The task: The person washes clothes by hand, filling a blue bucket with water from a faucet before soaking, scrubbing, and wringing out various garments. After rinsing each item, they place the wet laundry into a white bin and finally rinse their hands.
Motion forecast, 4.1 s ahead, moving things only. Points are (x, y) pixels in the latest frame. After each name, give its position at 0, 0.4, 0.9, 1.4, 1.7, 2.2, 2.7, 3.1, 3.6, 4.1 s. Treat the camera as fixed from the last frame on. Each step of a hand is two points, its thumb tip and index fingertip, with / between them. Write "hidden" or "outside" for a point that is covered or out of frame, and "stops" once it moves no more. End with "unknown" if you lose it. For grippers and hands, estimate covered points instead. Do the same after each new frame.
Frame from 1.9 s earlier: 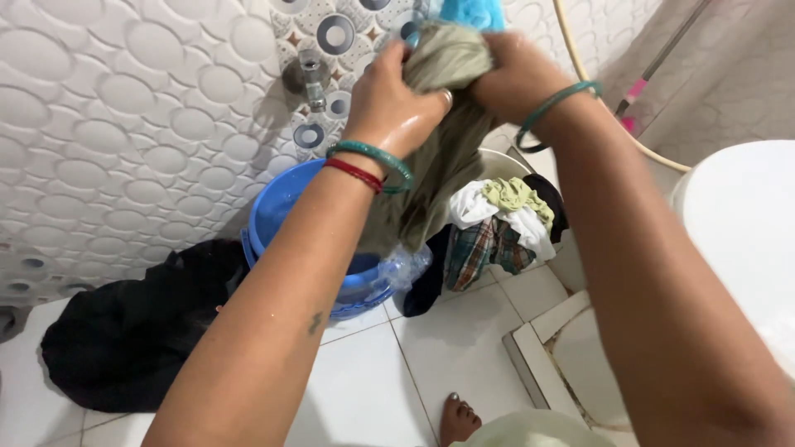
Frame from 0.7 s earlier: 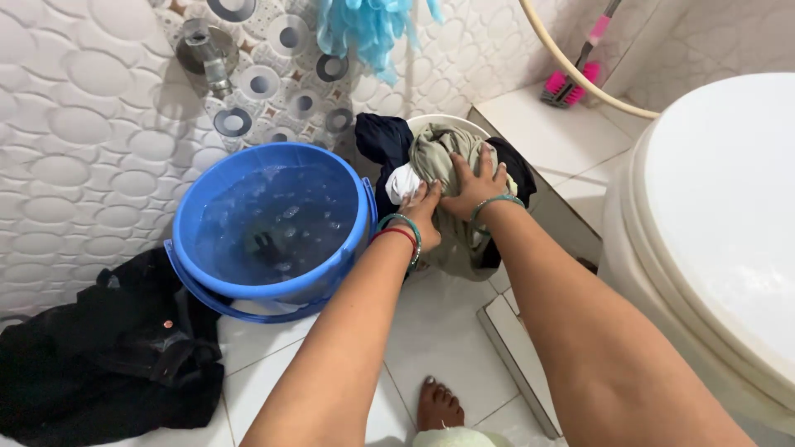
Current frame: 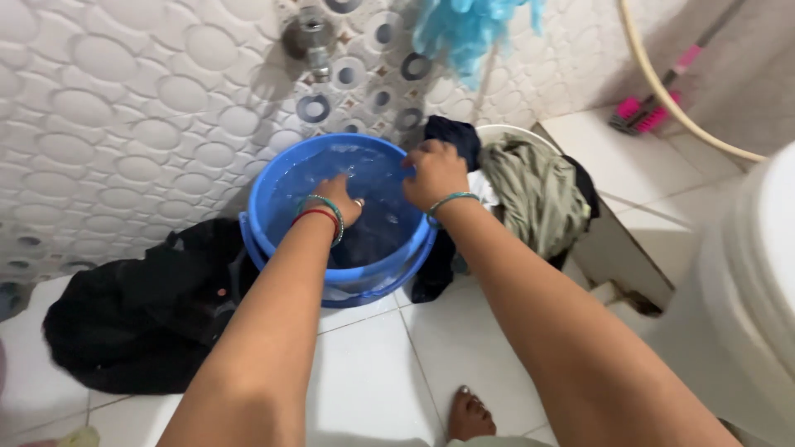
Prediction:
dark green garment: (370, 238) (370, 238) (327, 270) (312, 245) (308, 237) (301, 244) (295, 243) (296, 257) (318, 269) (329, 298)
left hand: (365, 201)/(349, 175) (322, 248)/(312, 217) (326, 258)/(326, 245) (326, 225)/(319, 206) (332, 176)/(324, 171) (318, 134)/(315, 138) (263, 99)/(267, 104) (241, 117)/(239, 126) (266, 163)/(276, 133) (294, 172)/(298, 167)
right hand: (412, 181)/(409, 163) (334, 243)/(333, 218) (346, 263)/(342, 246) (341, 221)/(350, 201) (356, 173)/(362, 160) (362, 213)/(381, 200) (377, 180)/(371, 194) (389, 193)/(413, 158) (418, 194)/(407, 184) (413, 220)/(441, 212)

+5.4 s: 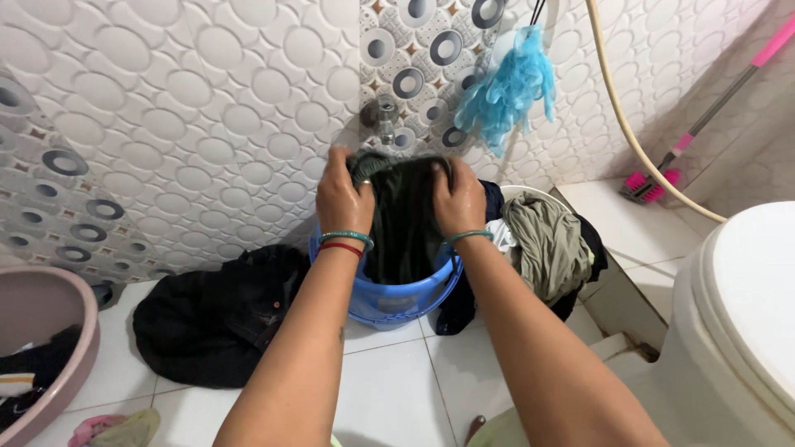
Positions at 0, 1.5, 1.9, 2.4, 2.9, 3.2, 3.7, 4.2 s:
dark green garment: (401, 214) (366, 268) (367, 268) (372, 266) (382, 268) (406, 265) (485, 205) (775, 166)
left hand: (368, 184)/(356, 159) (379, 298)/(376, 296) (379, 298)/(376, 295) (379, 298)/(378, 298) (387, 285)/(379, 283) (396, 222)/(387, 235) (491, 113)/(487, 135) (779, 139)/(768, 90)
right hand: (438, 167)/(444, 162) (389, 304)/(390, 293) (388, 302)/(397, 294) (394, 303)/(390, 293) (396, 283)/(400, 279) (416, 224)/(417, 229) (520, 112)/(502, 127) outside

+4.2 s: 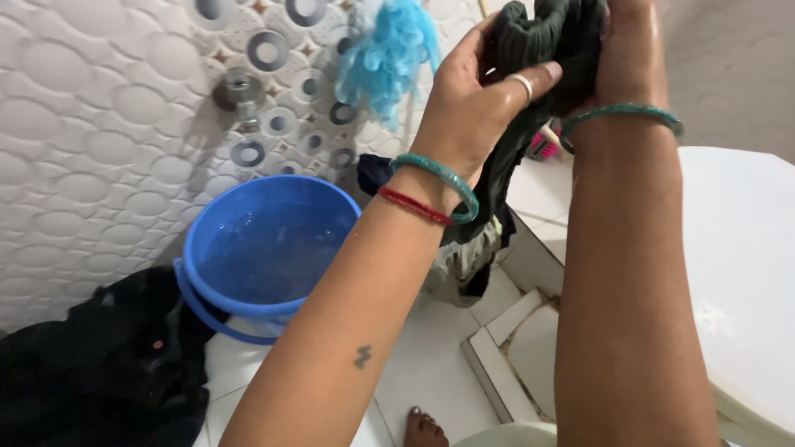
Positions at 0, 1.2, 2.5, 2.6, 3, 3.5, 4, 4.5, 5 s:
dark green garment: (534, 87) (474, 182) (503, 220) stops
small pale grey garment: hidden hidden hidden hidden hidden hidden (330, 275) (299, 202) (325, 209)
left hand: (551, 65)/(544, 21) (449, 178)/(445, 153) (277, 293)/(265, 272) (269, 298)/(257, 278) (221, 349)/(207, 335) (252, 301)/(241, 295) (306, 253)/(300, 251) (258, 191)/(311, 196) (276, 187)/(279, 190)
right hand: outside (463, 173)/(497, 157) (311, 274)/(298, 247) (305, 281)/(291, 248) (272, 310)/(260, 285) (288, 307)/(281, 291) (307, 247)/(312, 250) (274, 158)/(274, 162) (345, 180)/(344, 181)

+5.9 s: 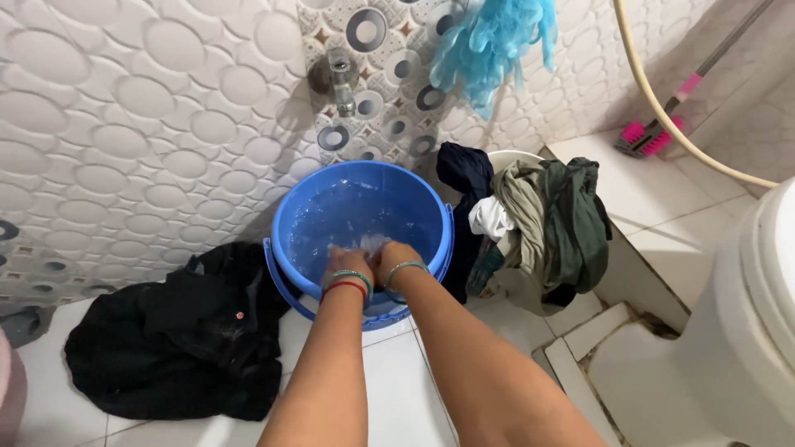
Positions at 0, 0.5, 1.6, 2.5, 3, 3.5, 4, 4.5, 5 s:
small pale grey garment: (373, 248) (362, 232) (373, 240) (356, 248) (359, 230) (372, 244) (376, 196) (394, 225) (384, 233)
left hand: (363, 274)/(364, 264) (345, 224)/(329, 219) (371, 282)/(375, 274) (372, 269)/(365, 242) (298, 222)/(298, 218) (321, 163)/(311, 167) (306, 127)/(290, 117) (406, 159)/(397, 142) (382, 269)/(379, 230)
right hand: (374, 274)/(374, 266) (364, 221)/(367, 221) (398, 281)/(398, 272) (365, 232)/(373, 224) (417, 158)/(421, 151) (410, 210)/(409, 207) (425, 139)/(453, 107) (380, 201)/(394, 168) (389, 267)/(383, 232)

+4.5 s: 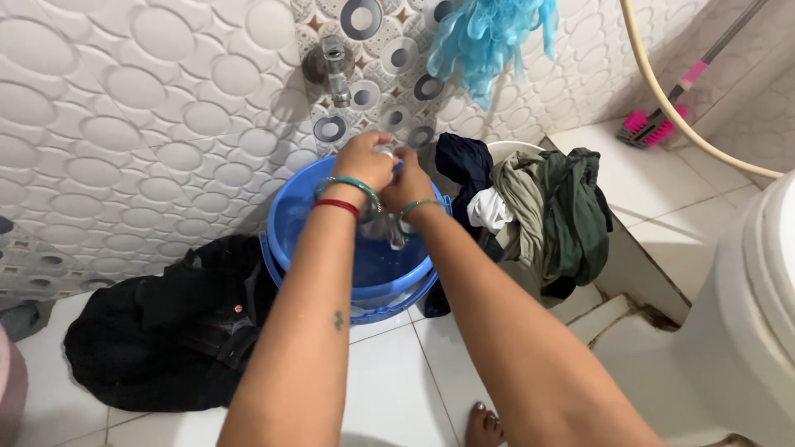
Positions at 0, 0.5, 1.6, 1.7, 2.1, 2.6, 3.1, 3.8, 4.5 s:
small pale grey garment: (386, 214) (378, 222) (383, 235) (365, 208) (367, 194) (390, 227) (370, 233) (368, 259) (385, 275)
left hand: (398, 147)/(389, 131) (375, 257)/(373, 219) (381, 226)/(361, 181) (375, 245)/(352, 193) (339, 212)/(330, 199) (354, 250)/(352, 223) (358, 245)/(361, 237) (357, 259)/(355, 252) (371, 267)/(365, 243)
right hand: (373, 189)/(387, 157) (383, 255)/(378, 221) (360, 163)/(352, 159) (344, 129)/(329, 120) (390, 125)/(381, 123) (365, 265)/(357, 217) (374, 249)/(376, 232) (377, 264)/(376, 250) (376, 258)/(382, 247)

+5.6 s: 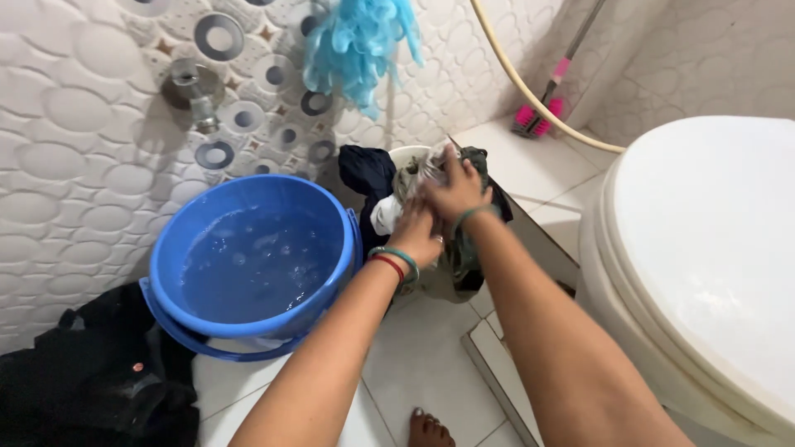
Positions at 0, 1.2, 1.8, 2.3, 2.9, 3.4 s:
small pale grey garment: (430, 168) (472, 155) (456, 168) (451, 179) stops
left hand: (440, 237)/(436, 180) (470, 220)/(465, 167) (438, 243)/(437, 192) (355, 247)/(338, 206) (293, 263)/(271, 243) (239, 292)/(211, 265)
right hand: (424, 177)/(453, 137) (452, 159)/(469, 135) (429, 194)/(446, 170) (342, 215)/(355, 178) (293, 261)/(314, 230) (249, 301)/(255, 264)

